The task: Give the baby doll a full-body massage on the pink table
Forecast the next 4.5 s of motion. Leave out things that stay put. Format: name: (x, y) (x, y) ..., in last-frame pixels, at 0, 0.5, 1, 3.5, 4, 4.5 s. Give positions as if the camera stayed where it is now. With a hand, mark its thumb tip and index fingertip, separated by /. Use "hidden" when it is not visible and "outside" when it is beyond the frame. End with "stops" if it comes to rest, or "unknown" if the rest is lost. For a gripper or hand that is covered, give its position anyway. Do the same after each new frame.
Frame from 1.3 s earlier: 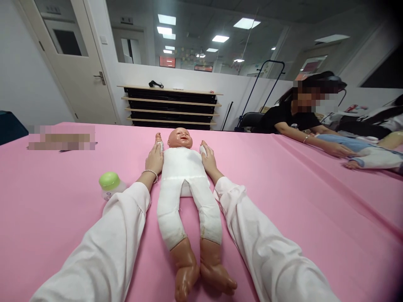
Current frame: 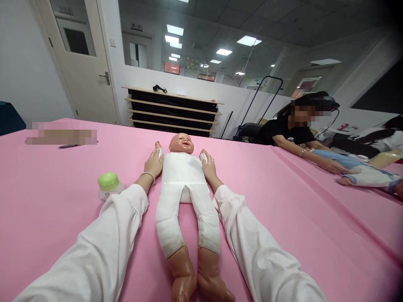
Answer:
left hand: (162, 155)/(161, 149) (162, 155)/(161, 149) (162, 157)/(161, 147) (133, 166)/(132, 159) unknown

